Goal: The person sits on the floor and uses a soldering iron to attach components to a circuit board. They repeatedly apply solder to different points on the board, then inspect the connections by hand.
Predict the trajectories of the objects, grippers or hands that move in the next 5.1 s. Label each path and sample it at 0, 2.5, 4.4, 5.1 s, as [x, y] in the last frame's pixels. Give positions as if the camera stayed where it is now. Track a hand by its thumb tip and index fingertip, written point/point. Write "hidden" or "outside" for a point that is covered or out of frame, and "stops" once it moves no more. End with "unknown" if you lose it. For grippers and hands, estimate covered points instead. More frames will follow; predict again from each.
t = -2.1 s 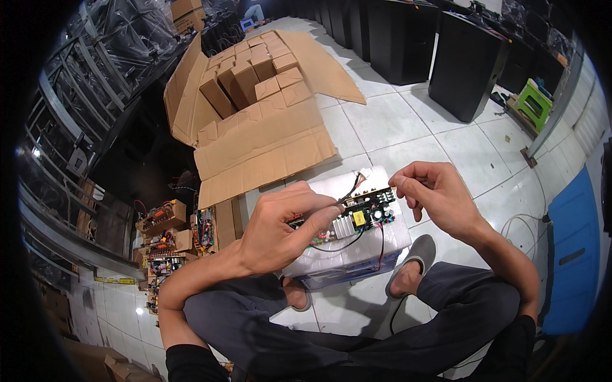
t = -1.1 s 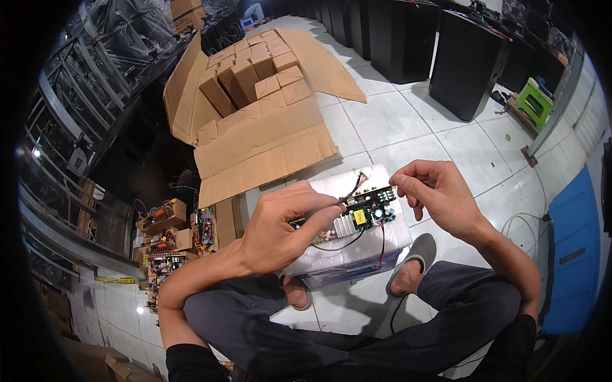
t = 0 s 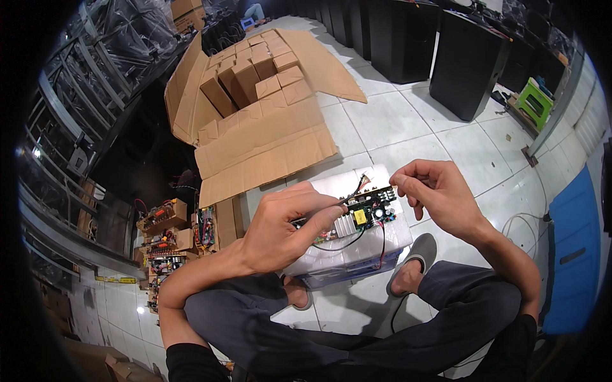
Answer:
right hand: [398, 181]/[392, 186] [397, 182]/[393, 186] [525, 364]/[521, 350] [531, 360]/[526, 345]

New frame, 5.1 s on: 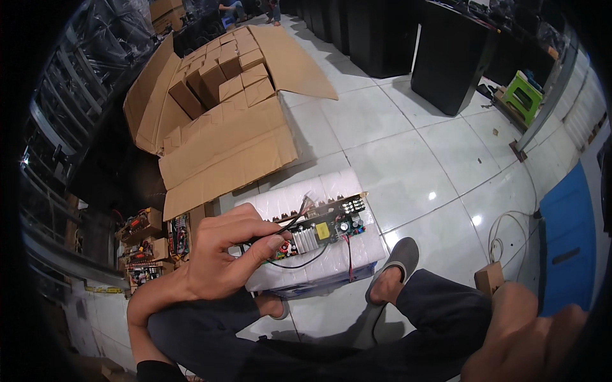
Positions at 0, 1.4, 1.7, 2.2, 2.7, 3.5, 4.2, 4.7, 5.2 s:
black cable with white connector: [286, 226] [286, 228] [286, 228] [285, 226] [286, 228] [291, 227] [292, 230] [344, 233] [350, 235]
left hand: [273, 242]/[282, 235] [275, 242]/[283, 236] [275, 241]/[282, 235] [274, 241]/[282, 237] [276, 243]/[282, 237] [279, 242]/[285, 238] [280, 244]/[288, 240] [334, 253]/[335, 243] [339, 254]/[341, 240]

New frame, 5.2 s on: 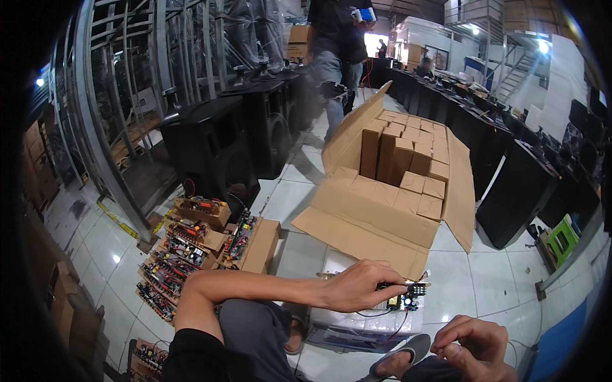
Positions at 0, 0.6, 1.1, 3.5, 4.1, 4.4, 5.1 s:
black cable with white connector: [409, 285] [387, 277] [385, 270] [390, 267] [385, 269] stops
left hand: [399, 293]/[401, 287] [377, 285]/[378, 282] [371, 280]/[378, 273] [377, 273]/[382, 269] [371, 275]/[376, 271] stops
right hand: [445, 349]/[437, 348] [415, 343]/[406, 341] [408, 330]/[401, 329] [486, 369]/[513, 309] [414, 257]/[405, 261] [411, 260]/[404, 267] [410, 262]/[403, 267]

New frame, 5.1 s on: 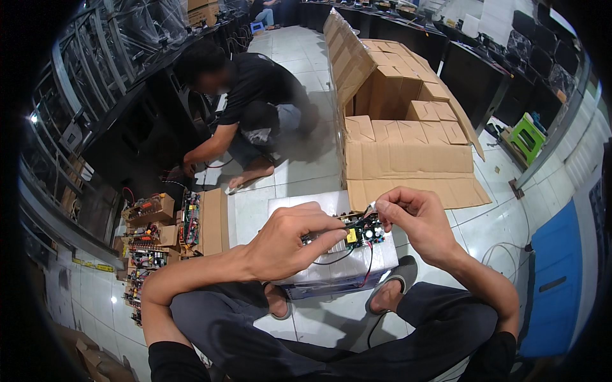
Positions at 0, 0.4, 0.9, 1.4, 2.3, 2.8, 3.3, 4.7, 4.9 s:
black cable with white connector: [352, 224] [355, 224] [347, 214] [320, 183] [346, 217] [346, 221] [344, 216] [327, 200] [328, 201]
left hand: [337, 239]/[342, 229] [342, 240]/[344, 228] [333, 224]/[330, 219] [314, 196]/[312, 199] [335, 227]/[335, 223] [336, 234]/[337, 229] [329, 222]/[331, 224] [321, 210]/[315, 215] [322, 212]/[316, 216]
right hand: [379, 206]/[372, 212] [375, 209]/[370, 215] [378, 204]/[373, 214] [379, 202]/[370, 212] [370, 207]/[369, 210] [367, 208]/[369, 208] [372, 204]/[365, 212] [368, 214]/[361, 211] [362, 230]/[360, 215]

